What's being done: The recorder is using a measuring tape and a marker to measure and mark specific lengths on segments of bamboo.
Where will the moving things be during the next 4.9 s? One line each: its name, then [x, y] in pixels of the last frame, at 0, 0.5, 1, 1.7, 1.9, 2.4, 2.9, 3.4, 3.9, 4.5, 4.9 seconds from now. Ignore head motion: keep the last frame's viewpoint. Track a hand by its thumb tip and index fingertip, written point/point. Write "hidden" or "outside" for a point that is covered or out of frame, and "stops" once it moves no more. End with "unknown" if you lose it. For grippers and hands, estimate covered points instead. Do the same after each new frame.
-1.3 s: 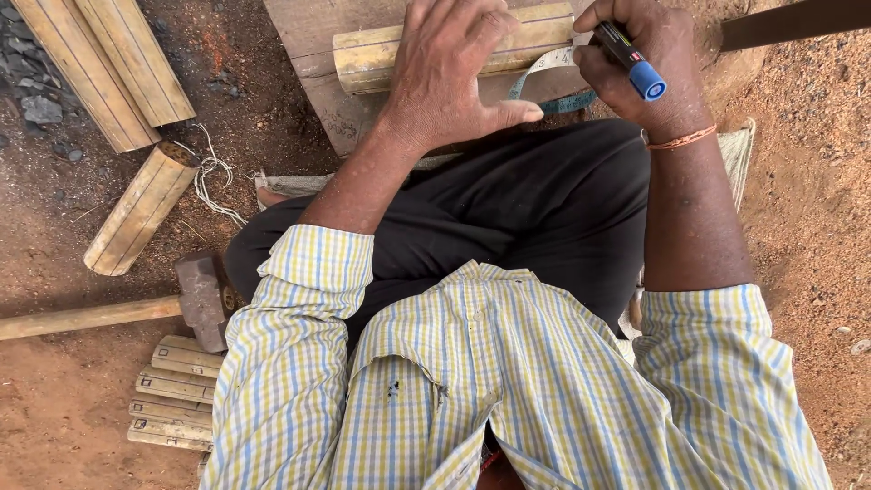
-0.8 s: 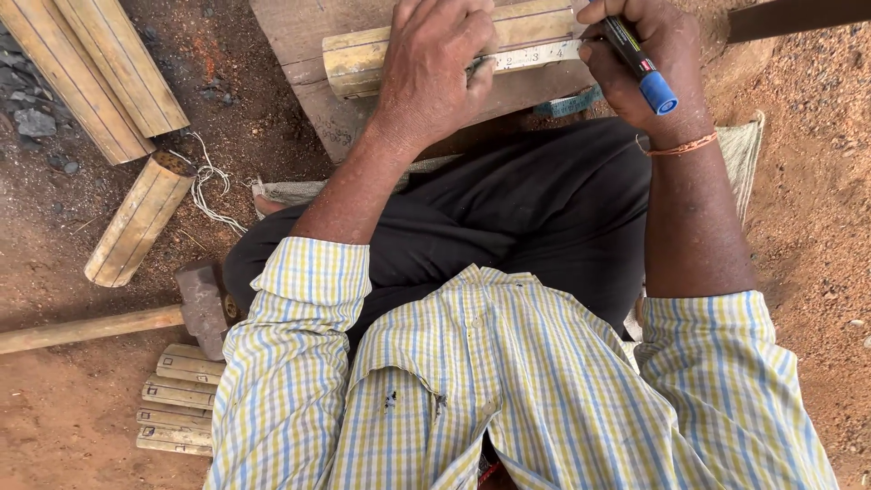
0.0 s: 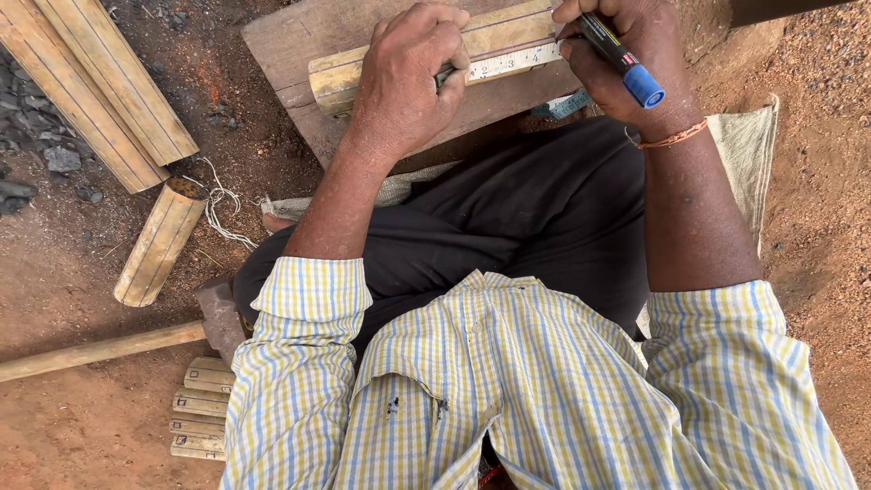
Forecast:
blue and black marker: [616, 57] [613, 51] [535, 72] [529, 68] [529, 67] [497, 18] [490, 19] [493, 19] [500, 97] [511, 125] [488, 119]
white measuring tape: [524, 60] [522, 58] [488, 69] [488, 65] [491, 64] [481, 67] [479, 69] [480, 69] [480, 68] [469, 115] [469, 115]
bamboo segment with drawn lines: [435, 57] [433, 55] [426, 72] [426, 75] [425, 74] [424, 67] [422, 67] [421, 67] [431, 67] [436, 79] [435, 71]
left hand: [458, 74]/[458, 69] [458, 74]/[458, 68] [463, 84]/[451, 53] [441, 120]/[452, 76] [443, 119]/[451, 77] [437, 118]/[451, 74] [440, 114]/[450, 69] [441, 116]/[451, 72] [444, 122]/[446, 71] [403, 116]/[390, 55] [388, 92]/[391, 50]
right hand: [571, 41]/[565, 29] [573, 37]/[569, 12] [496, 67]/[505, 33] [491, 65]/[497, 33] [490, 65]/[497, 36] [448, 49]/[441, 42] [440, 51]/[435, 42] [441, 44]/[442, 39] [456, 79]/[460, 51] [458, 111]/[467, 92] [448, 104]/[444, 93]

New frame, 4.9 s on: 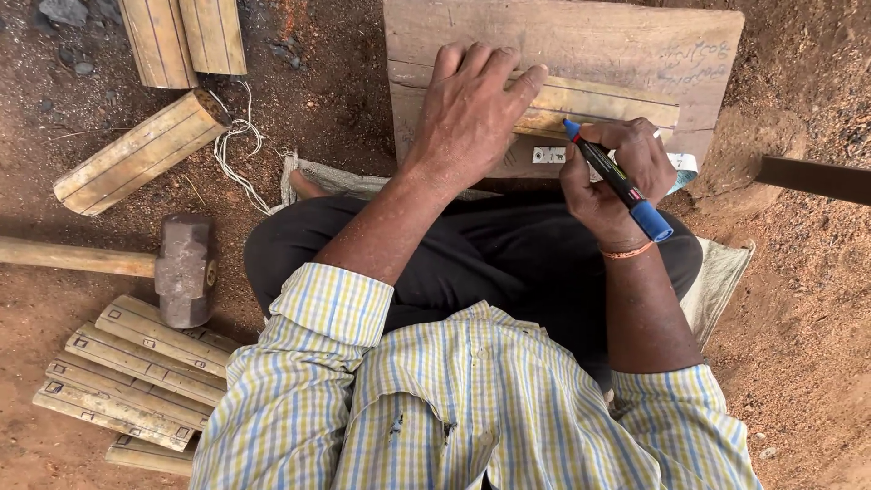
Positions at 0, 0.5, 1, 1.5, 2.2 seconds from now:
blue and black marker: [615, 177] [615, 174] [617, 172] [653, 209] [667, 225]
white measuring tape: [555, 155] [555, 155] [555, 155] [588, 160] [601, 161]
bamboo segment with drawn lines: [563, 109] [565, 110] [565, 110] [564, 115] [572, 124]
left hand: [507, 104]/[536, 71] [507, 105]/[535, 69] [506, 104]/[536, 72] [514, 139]/[537, 73] [540, 161]/[564, 103]
right hand: [578, 146]/[591, 137] [573, 139]/[589, 134] [574, 141]/[589, 134] [629, 172]/[650, 163] [645, 196]/[667, 192]

